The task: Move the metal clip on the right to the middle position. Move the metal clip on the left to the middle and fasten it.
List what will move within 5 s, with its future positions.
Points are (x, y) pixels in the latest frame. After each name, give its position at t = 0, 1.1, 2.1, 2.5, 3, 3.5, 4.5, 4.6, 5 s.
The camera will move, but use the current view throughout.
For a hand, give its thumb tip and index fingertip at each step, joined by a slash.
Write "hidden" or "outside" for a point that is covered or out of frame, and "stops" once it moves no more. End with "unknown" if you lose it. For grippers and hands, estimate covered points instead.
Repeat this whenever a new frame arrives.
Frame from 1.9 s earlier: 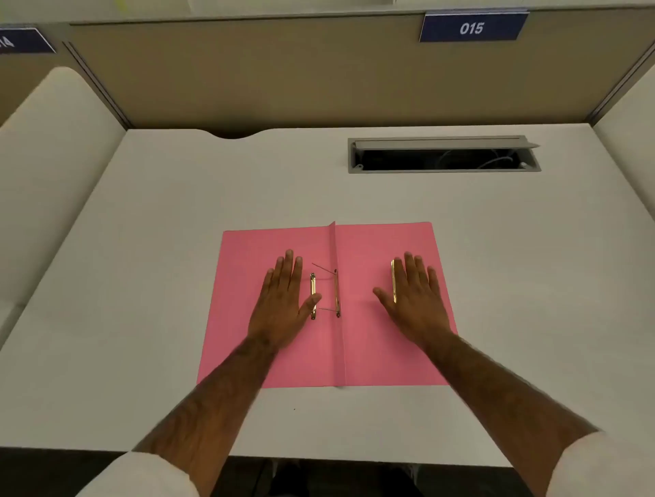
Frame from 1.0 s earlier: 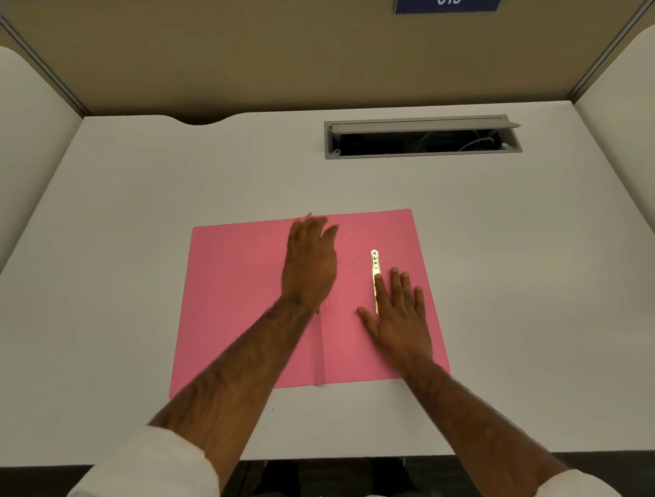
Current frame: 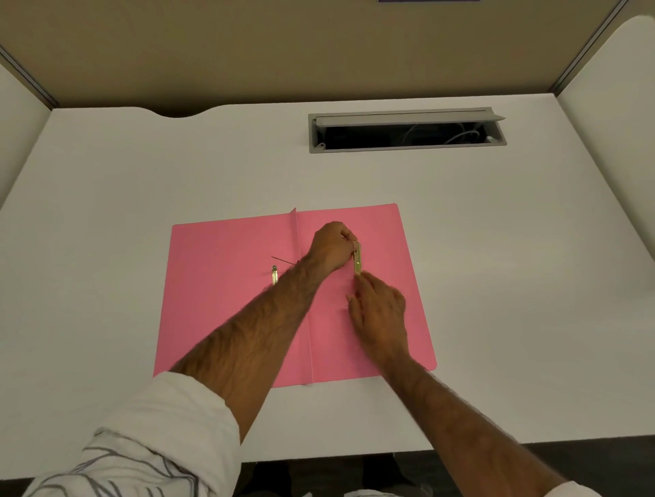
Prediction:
gold metal clip strip: (357, 268) (263, 280) (277, 276) (277, 277) (280, 276) (284, 278) (289, 278) (290, 277) (294, 279)
left hand: (352, 246)/(353, 245) (271, 271)/(267, 276) (284, 268)/(278, 271) (286, 266)/(279, 270) (290, 267)/(283, 271) (295, 269)/(286, 276) (298, 269)/(288, 275) (298, 269)/(290, 274) (303, 270)/(294, 276)
right hand: (354, 294)/(358, 274) (285, 265)/(284, 253) (289, 257)/(285, 252) (291, 310)/(285, 298) (297, 300)/(286, 293) (293, 301)/(285, 296) (308, 300)/(295, 293) (311, 299)/(298, 292) (304, 302)/(297, 297)

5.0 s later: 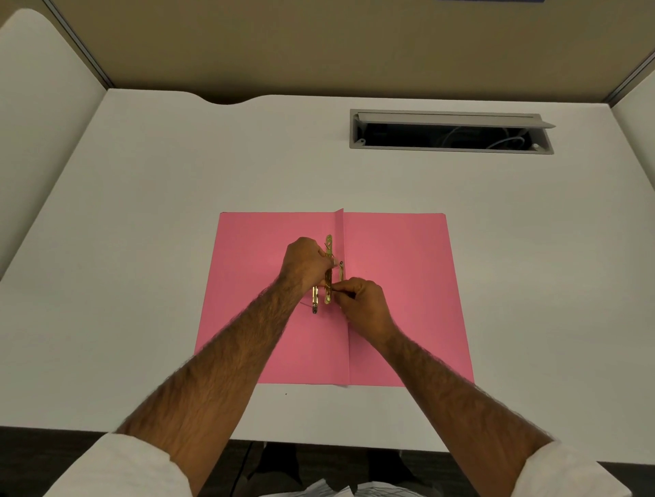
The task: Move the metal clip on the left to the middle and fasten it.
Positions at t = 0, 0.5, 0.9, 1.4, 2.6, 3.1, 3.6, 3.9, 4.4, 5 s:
gold metal clip strip: (329, 271) (334, 282) (339, 286) stops
left hand: (338, 262)/(328, 268) (340, 272)/(336, 280) (336, 278)/(335, 288) (335, 301)/(337, 273) (340, 301)/(344, 271) (340, 302)/(343, 272) (341, 302)/(344, 272) (342, 302)/(344, 272) (340, 305)/(343, 275) (340, 306)/(342, 278)
right hand: (337, 294)/(330, 288) (338, 290)/(343, 287) (343, 296)/(347, 295) (350, 295)/(346, 290) (348, 313)/(342, 310) (348, 320)/(347, 319) (343, 324)/(343, 324) (347, 330)/(349, 326) (354, 269)/(354, 257) (354, 258)/(355, 260)

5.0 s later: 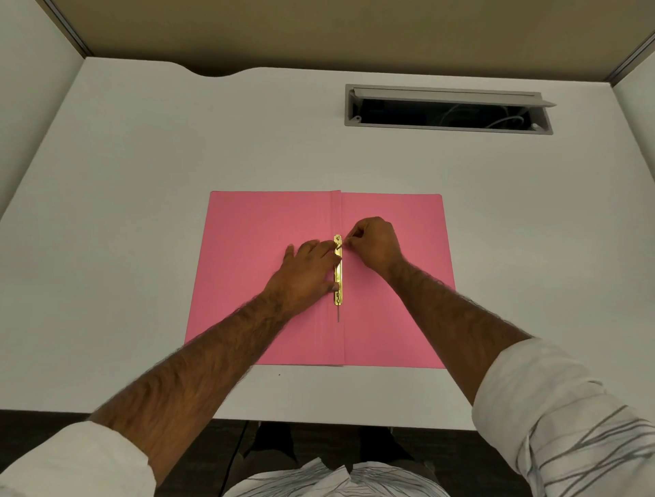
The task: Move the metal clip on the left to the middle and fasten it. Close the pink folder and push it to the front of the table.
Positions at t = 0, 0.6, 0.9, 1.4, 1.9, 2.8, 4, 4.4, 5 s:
pink folder: (334, 275) (334, 275) (334, 275) (334, 275) (334, 275) (344, 258) (383, 216) (422, 222) (405, 246)
gold metal clip strip: (338, 270) (337, 270) (337, 270) (338, 268) (345, 249) (345, 249) hidden hidden hidden
left hand: (334, 288)/(336, 259) (334, 288)/(337, 260) (334, 288)/(337, 261) (335, 287)/(338, 256) (340, 273)/(342, 241) (217, 187)/(222, 176) unknown
right hand: (349, 239)/(350, 242) (339, 235)/(340, 237) (338, 234)/(338, 233) (338, 232)/(345, 216) (341, 279)/(350, 250) (338, 268)/(352, 233) (355, 172)/(333, 154) (486, 187)/(436, 197) (449, 268)/(464, 251)

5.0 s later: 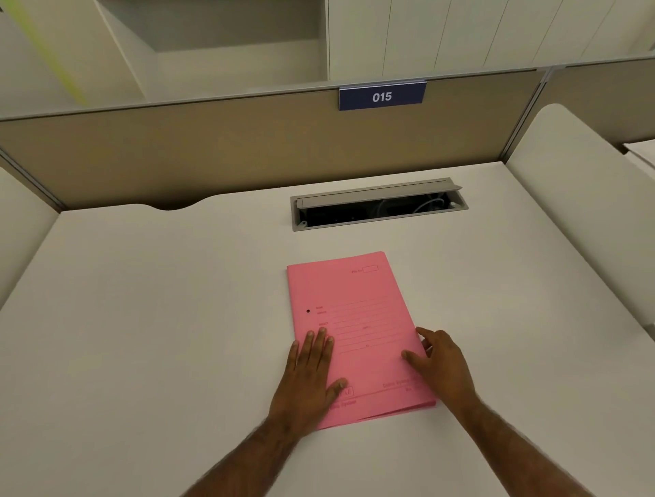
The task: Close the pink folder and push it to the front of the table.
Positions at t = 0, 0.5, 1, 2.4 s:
pink folder: (358, 336) (351, 336) (333, 310) (234, 239)
left hand: (343, 378)/(326, 345) (324, 375)/(300, 351) (287, 339)/(282, 324) (231, 275)/(215, 255)
right hand: (404, 351)/(415, 330) (400, 357)/(416, 340) (382, 334)/(397, 315) (262, 266)/(279, 243)

